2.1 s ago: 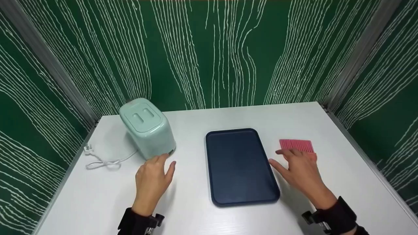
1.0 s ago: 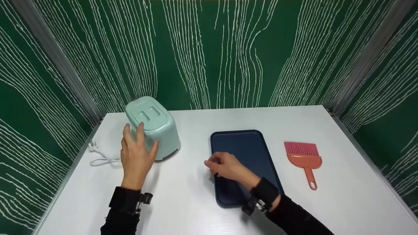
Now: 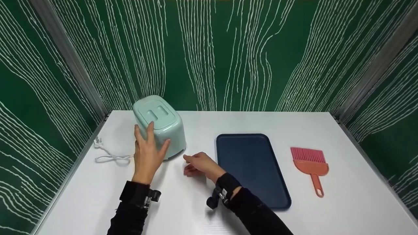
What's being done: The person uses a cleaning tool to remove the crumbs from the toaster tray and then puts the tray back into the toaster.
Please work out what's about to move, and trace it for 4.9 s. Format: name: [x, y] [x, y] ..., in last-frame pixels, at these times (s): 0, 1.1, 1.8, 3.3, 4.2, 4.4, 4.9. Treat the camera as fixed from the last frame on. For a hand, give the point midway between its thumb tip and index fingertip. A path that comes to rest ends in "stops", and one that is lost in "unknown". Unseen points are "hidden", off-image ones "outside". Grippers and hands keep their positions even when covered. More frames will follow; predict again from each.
right hand: [193, 159] [184, 149] [183, 150] [188, 153] stops

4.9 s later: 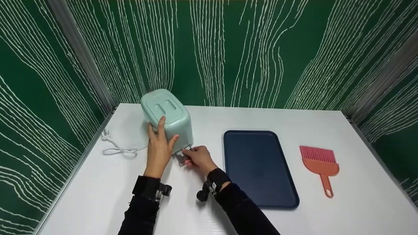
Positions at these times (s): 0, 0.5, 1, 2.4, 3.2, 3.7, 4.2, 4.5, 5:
metal toaster crumb tray: [182, 155] [183, 156] [184, 156] [187, 159] [188, 161] [189, 162] [190, 163] stops
right hand: [193, 151] [192, 153] [193, 154] [199, 161] [201, 165] [203, 167] [204, 169] [205, 170] [207, 172]

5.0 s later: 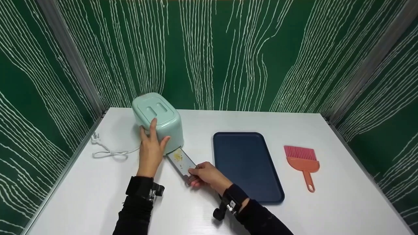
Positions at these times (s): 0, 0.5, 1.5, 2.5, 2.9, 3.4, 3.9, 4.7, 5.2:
metal toaster crumb tray: [182, 164] [183, 165] [188, 167] [203, 162] [214, 158] [223, 154] [229, 149] [235, 144] [233, 144]
left hand: [171, 127] [171, 127] [171, 127] [171, 127] [171, 128] [171, 128] [188, 126] [228, 142] [240, 151]
right hand: [198, 172] [199, 174] [204, 175] [218, 172] [227, 168] [236, 165] [242, 161] [248, 156] [246, 158]

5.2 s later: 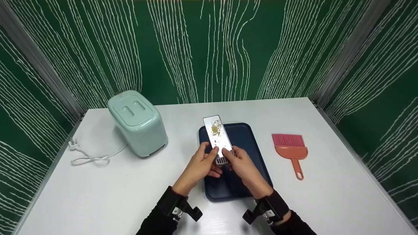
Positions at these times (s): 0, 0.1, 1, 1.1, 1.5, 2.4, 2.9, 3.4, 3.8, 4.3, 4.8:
right hand: [232, 151] [231, 151] [230, 152] [230, 152] [231, 153] [233, 148] [231, 148] [255, 140] [279, 139] [308, 153] [307, 166]

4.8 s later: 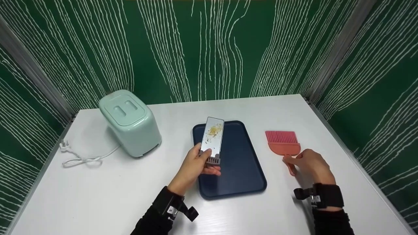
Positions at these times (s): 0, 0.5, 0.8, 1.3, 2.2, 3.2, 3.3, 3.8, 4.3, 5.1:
metal toaster crumb tray: [212, 140] [212, 140] [212, 140] [213, 141] [214, 142] [213, 150] [213, 150] [208, 162] [206, 165] [208, 158]
orange hand brush with pink bristles: [284, 148] [284, 147] [284, 148] [284, 146] [290, 127] [261, 125] [255, 128] [231, 142] [225, 146] [229, 144]
left hand: [221, 147] [221, 148] [221, 148] [221, 148] [221, 148] [217, 156] [217, 157] [216, 159] [217, 159] [212, 161]
right hand: [299, 162] [298, 164] [302, 161] [296, 159] [300, 139] [279, 140] [273, 143] [250, 155] [247, 158] [250, 156]

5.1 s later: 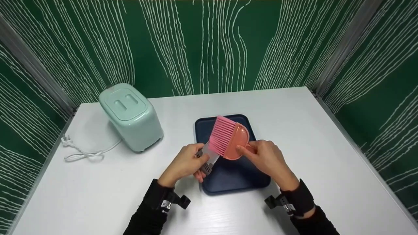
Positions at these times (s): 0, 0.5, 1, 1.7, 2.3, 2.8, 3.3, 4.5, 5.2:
metal toaster crumb tray: [211, 153] [212, 152] [213, 150] [213, 149] [211, 147] [212, 146] stops
orange hand brush with pink bristles: [233, 140] [236, 138] [240, 136] [244, 134] [248, 128] [245, 131] [242, 134] [247, 128] [240, 136]
right hand: [254, 152] [257, 150] [261, 148] [264, 147] [268, 143] [265, 145] [262, 147] [267, 143] [262, 148]

